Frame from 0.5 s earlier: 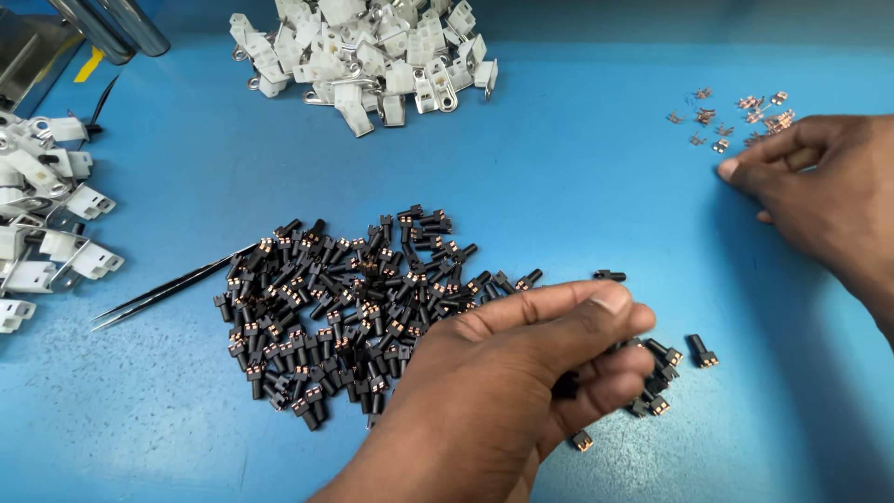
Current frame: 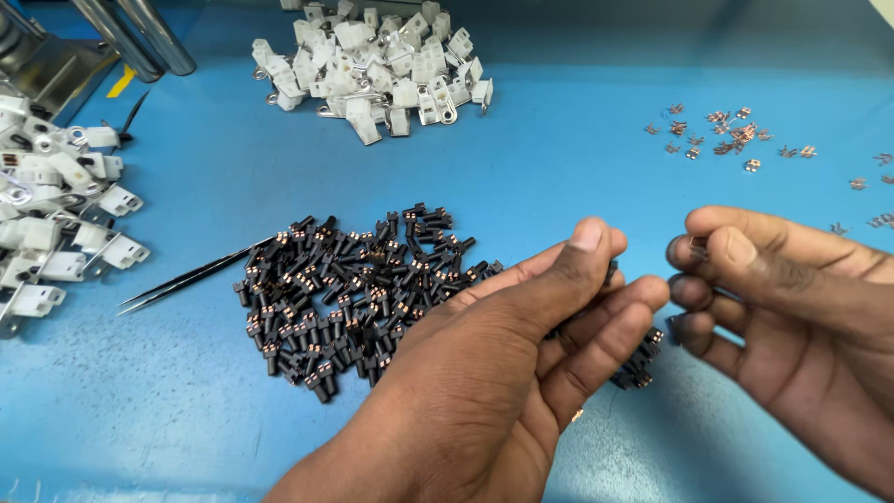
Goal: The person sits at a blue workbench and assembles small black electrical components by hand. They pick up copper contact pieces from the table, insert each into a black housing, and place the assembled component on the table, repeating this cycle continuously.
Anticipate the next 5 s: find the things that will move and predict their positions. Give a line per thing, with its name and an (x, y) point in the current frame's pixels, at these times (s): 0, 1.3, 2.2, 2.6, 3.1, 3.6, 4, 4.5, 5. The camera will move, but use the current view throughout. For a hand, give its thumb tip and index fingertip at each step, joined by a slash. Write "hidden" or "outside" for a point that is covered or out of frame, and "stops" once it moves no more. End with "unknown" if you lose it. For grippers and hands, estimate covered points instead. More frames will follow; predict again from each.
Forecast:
black plastic housing: (610, 271) (626, 282) stops
black plastic housing: hidden hidden (625, 259) (617, 293) (668, 243) (653, 237) stops
black plastic housing: hidden hidden hidden hidden hidden (543, 276) (592, 293) (645, 293) (673, 364)
handful of black housings: (559, 331) (523, 377) (568, 340) (538, 380) (516, 353) (497, 347) (534, 371) (575, 390) hidden
copper contact piece: (751, 165) (751, 165) (656, 224) (622, 262) hidden hidden hidden hidden hidden
left hand: (585, 243)/(610, 263) (515, 312)/(553, 313) (580, 223)/(617, 252) (577, 250)/(604, 284) (509, 329)/(515, 309) (510, 263)/(532, 287) (565, 274)/(582, 309) (607, 293)/(629, 301) (625, 348)/(625, 367)
right hand: (741, 239)/(697, 235) (681, 214)/(677, 227) (708, 199)/(633, 213) (652, 231)/(580, 265) (691, 223)/(684, 235) (759, 186)/(751, 170) (742, 196)/(750, 191) (772, 239)/(718, 241) (700, 339)/(663, 337)

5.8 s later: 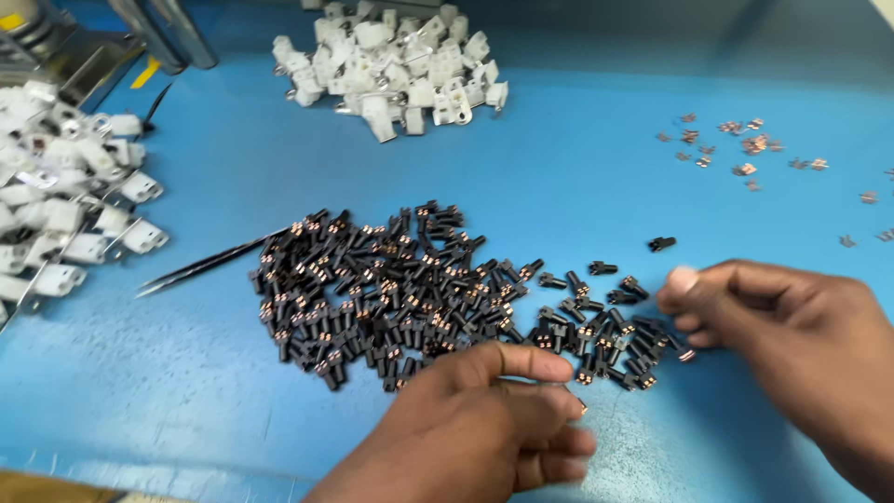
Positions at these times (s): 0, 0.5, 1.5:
copper contact piece: (753, 186) (752, 186) (633, 232)
left hand: (548, 383)/(545, 403) (516, 333)/(547, 390) (573, 194)/(591, 283)
right hand: (677, 282)/(677, 293) (779, 169)/(786, 168) (684, 210)/(609, 215)

